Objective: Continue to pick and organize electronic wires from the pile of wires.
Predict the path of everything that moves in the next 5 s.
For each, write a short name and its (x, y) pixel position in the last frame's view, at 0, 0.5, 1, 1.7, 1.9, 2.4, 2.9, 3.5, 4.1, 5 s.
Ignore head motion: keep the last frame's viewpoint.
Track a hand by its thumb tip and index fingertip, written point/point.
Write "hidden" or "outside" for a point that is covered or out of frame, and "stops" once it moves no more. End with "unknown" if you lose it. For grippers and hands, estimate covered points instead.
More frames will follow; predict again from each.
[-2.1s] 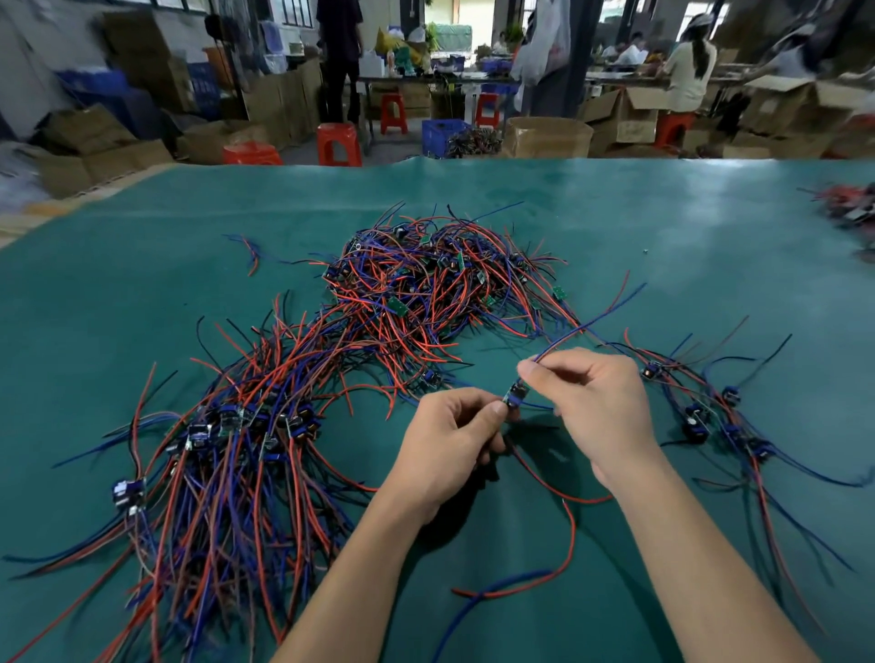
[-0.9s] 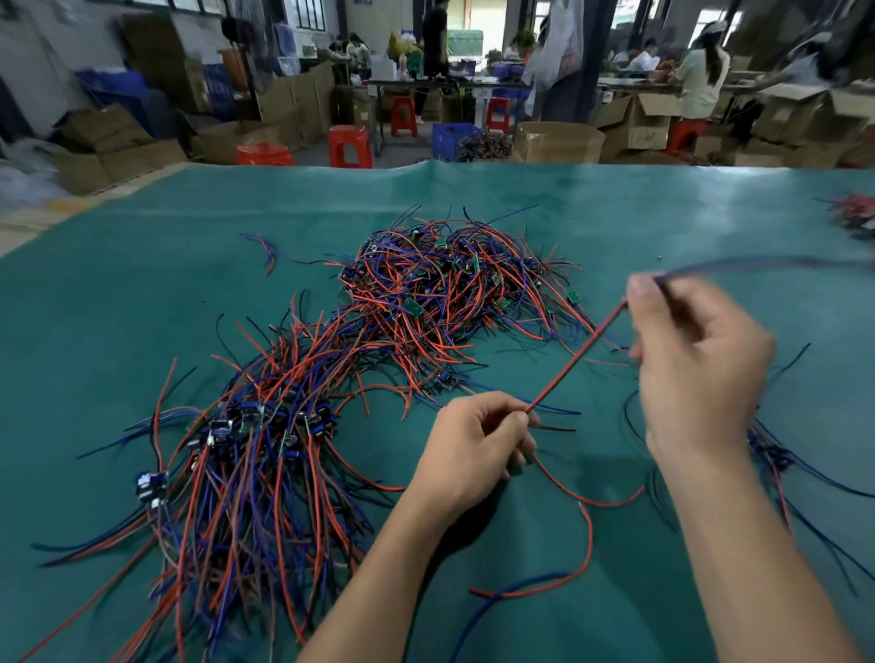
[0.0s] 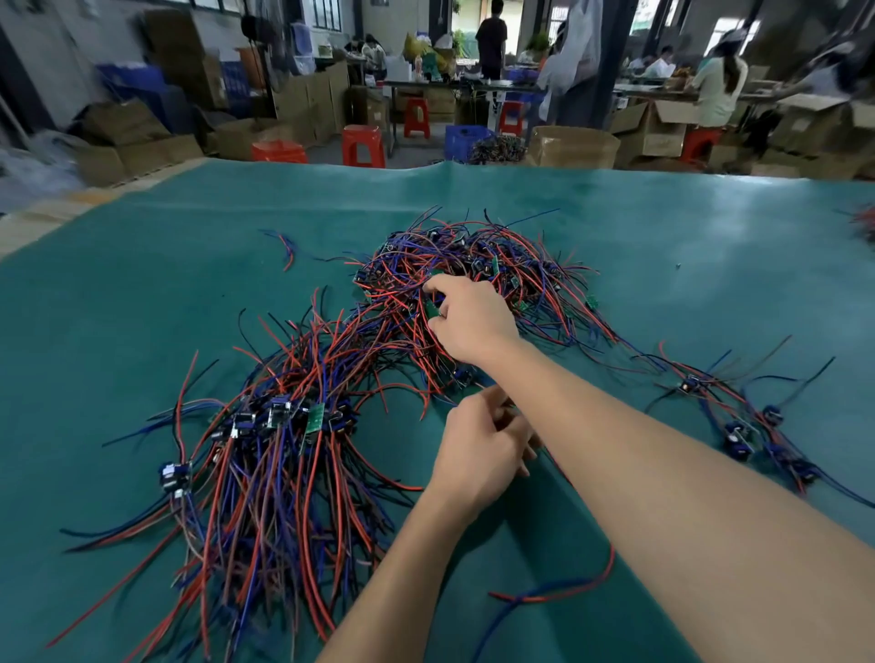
small circuit board with colored wires: hidden (570, 277) (513, 376) (531, 399) (540, 396) (543, 402) (555, 416) (575, 355) (365, 270) (294, 382)
left hand: (516, 428)/(541, 425) (516, 416)/(533, 411) (509, 367)/(533, 392) (541, 409)/(538, 403) (527, 407)/(543, 402) (536, 408)/(543, 418) (540, 418)/(547, 429) (531, 409)/(544, 418) (531, 426)/(541, 429) (502, 422)/(520, 422)
right hand: (434, 318)/(423, 288) (572, 256)/(567, 237) (517, 398)/(517, 371) (534, 383)/(533, 387) (548, 379)/(553, 382) (550, 388)/(542, 387) (684, 338)/(674, 338) (572, 357)/(567, 367) (367, 234)/(374, 280) (536, 340)/(548, 343)

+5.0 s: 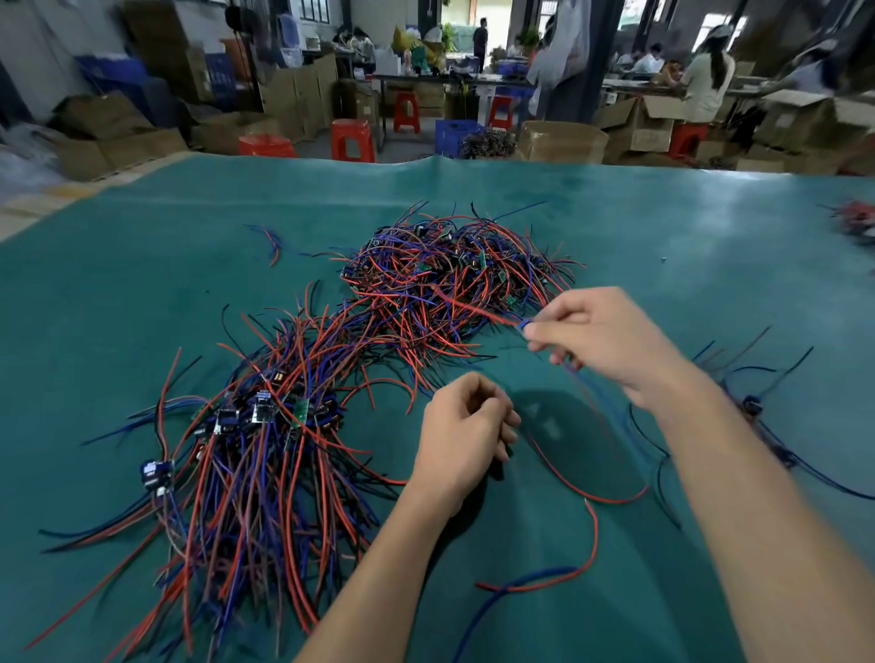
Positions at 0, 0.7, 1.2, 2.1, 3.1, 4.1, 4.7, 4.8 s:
small circuit board with colored wires: (528, 327) (507, 381) (520, 387) (515, 369) hidden hidden hidden hidden
left hand: (489, 415)/(506, 415) (500, 396)/(517, 389) (510, 398)/(525, 414) (504, 390)/(519, 404) (514, 413)/(522, 421) (507, 413)/(526, 416) stops
right hand: (522, 333)/(534, 336) (516, 380)/(518, 381) (527, 378)/(530, 377) (553, 361)/(551, 380) (397, 291)/(399, 298) (446, 344)/(455, 347) (428, 332)/(446, 342) (439, 330)/(456, 339)

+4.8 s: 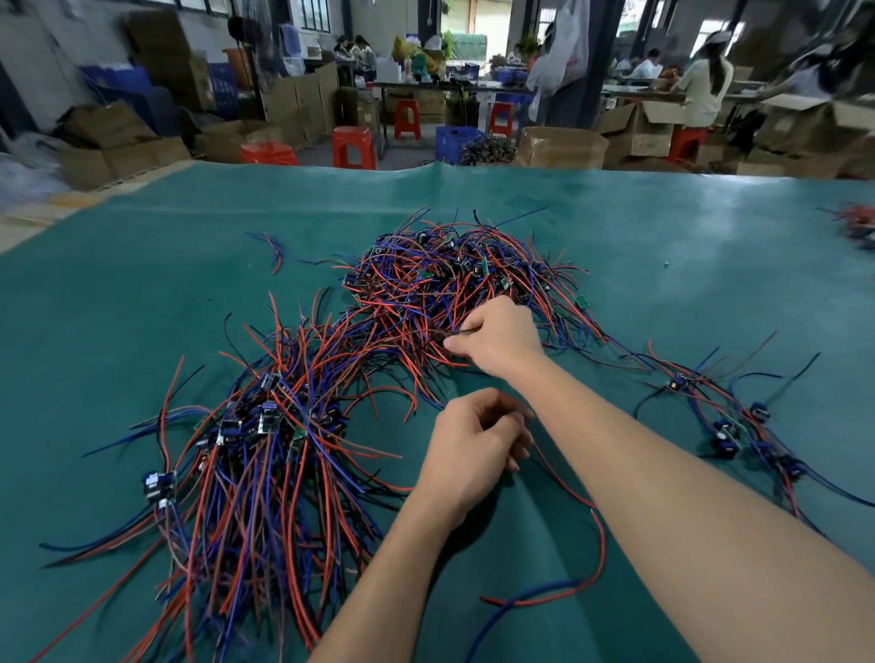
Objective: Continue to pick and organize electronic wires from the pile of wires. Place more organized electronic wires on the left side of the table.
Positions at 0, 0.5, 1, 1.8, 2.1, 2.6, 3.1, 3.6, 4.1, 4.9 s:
small circuit board with colored wires: (454, 335) (554, 354) (517, 372) (523, 399) (539, 397) (539, 398) (539, 380) (635, 237) hidden hidden
left hand: (507, 422)/(525, 424) (492, 391)/(511, 399) (498, 402)/(495, 392) (524, 407)/(534, 414) (516, 405)/(533, 424) (514, 404)/(535, 425) (515, 401)/(534, 427) (512, 405)/(531, 426) (513, 413)/(526, 415) (506, 415)/(520, 414)
right hand: (442, 338)/(459, 347) (551, 363)/(556, 400) (529, 382)/(534, 408) (524, 384)/(522, 383) (545, 374)/(545, 381) (701, 343)/(693, 342) (524, 387)/(525, 383) (600, 234)/(613, 219) (453, 301)/(446, 295) (526, 309)/(522, 300)

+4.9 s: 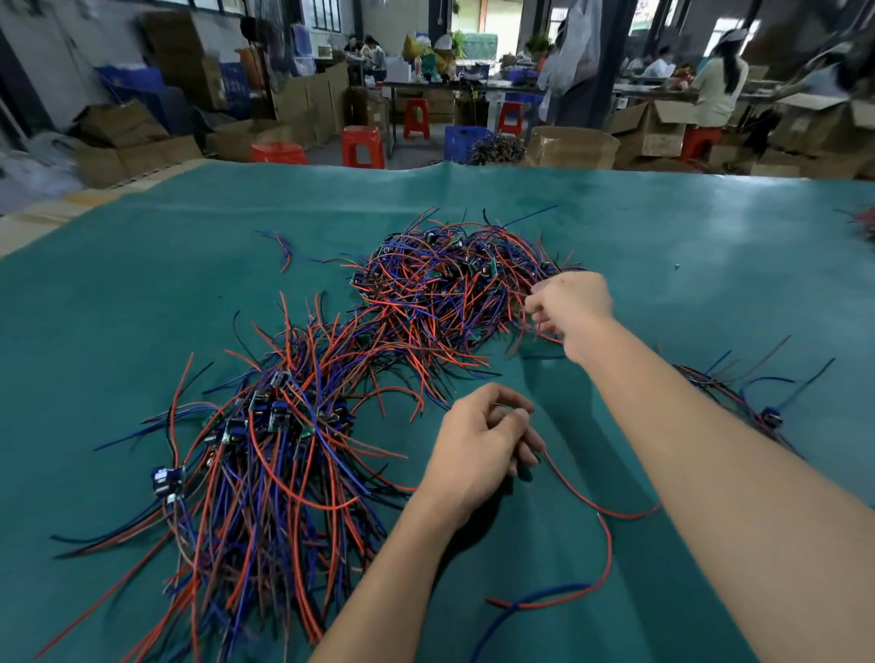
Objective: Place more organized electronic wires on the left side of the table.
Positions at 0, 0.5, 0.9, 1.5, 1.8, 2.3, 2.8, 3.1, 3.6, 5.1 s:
small circuit board with colored wires: (526, 312) (510, 392) (527, 395) (527, 410) (560, 393) (544, 399) (558, 406) (521, 379) (614, 348) (241, 401)
left hand: (513, 416)/(527, 415) (494, 375)/(519, 403) (517, 410)/(531, 410) (504, 370)/(538, 410) (511, 445)/(550, 415) (551, 419)/(551, 426) (547, 421)/(558, 440) (515, 398)/(532, 413) (552, 426)/(563, 447) (521, 422)/(537, 417)
right hand: (534, 310)/(531, 301) (542, 435)/(541, 418) (536, 377)/(544, 405) (533, 397)/(537, 399) (565, 377)/(571, 383) (544, 377)/(548, 382) (636, 345)/(641, 351) (708, 345)/(708, 350) (606, 344)/(610, 346) (524, 347)/(537, 336)

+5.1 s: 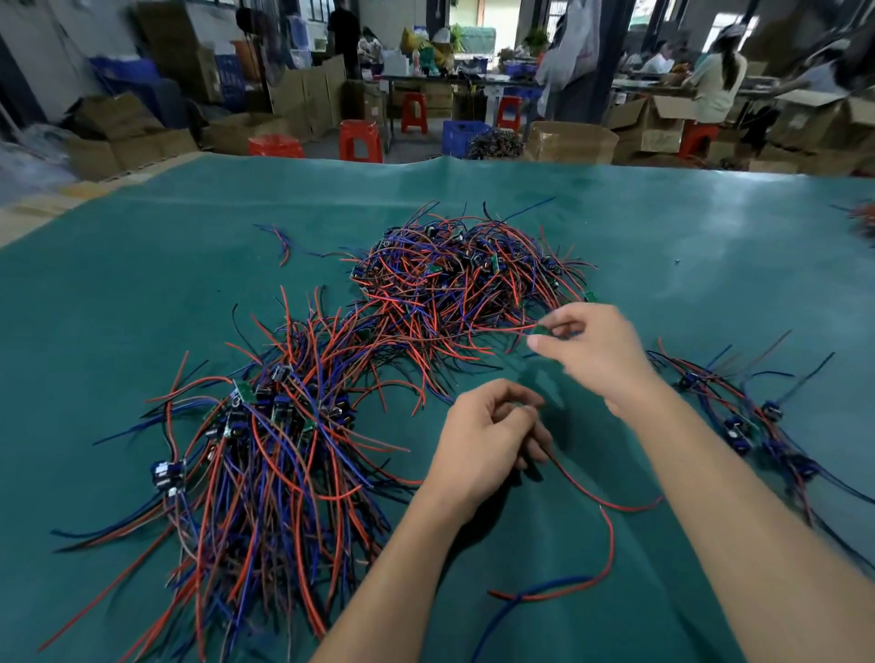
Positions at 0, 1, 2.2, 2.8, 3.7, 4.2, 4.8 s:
small circuit board with colored wires: (539, 329) (530, 390) (531, 385) (531, 389) (532, 380) (550, 390) (536, 388)
left hand: (523, 415)/(539, 410) (530, 407)/(533, 394) (524, 386)/(540, 411) (522, 388)/(539, 397) (525, 393)/(541, 411) (545, 404)/(551, 426) (530, 397)/(548, 420)
right hand: (525, 340)/(538, 330) (527, 392)/(534, 378) (549, 380)/(548, 379) (536, 392)/(542, 378) (542, 381)/(548, 368) (604, 354)/(613, 342) (528, 372)/(524, 376)

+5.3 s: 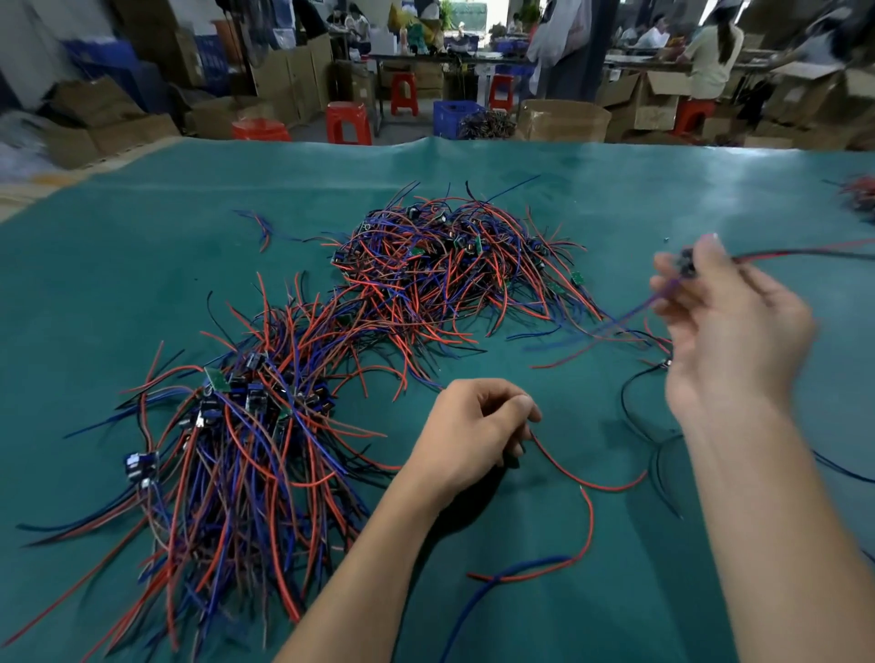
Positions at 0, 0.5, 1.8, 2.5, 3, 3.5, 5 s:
small circuit board with colored wires: hidden hidden (504, 314) (523, 377) (536, 377) (510, 363) (353, 311)
left hand: (519, 401)/(536, 423) (506, 416)/(524, 426) (486, 365)/(506, 375) (516, 384)/(525, 415) (523, 382)/(528, 421) (499, 377)/(519, 406) (508, 396)/(531, 400)
right hand: (691, 241)/(685, 258) (370, 310)/(378, 323) (515, 370)/(525, 383) (514, 359)/(503, 368) (560, 327)/(566, 339) (716, 316)/(710, 319) (366, 254)/(394, 289)

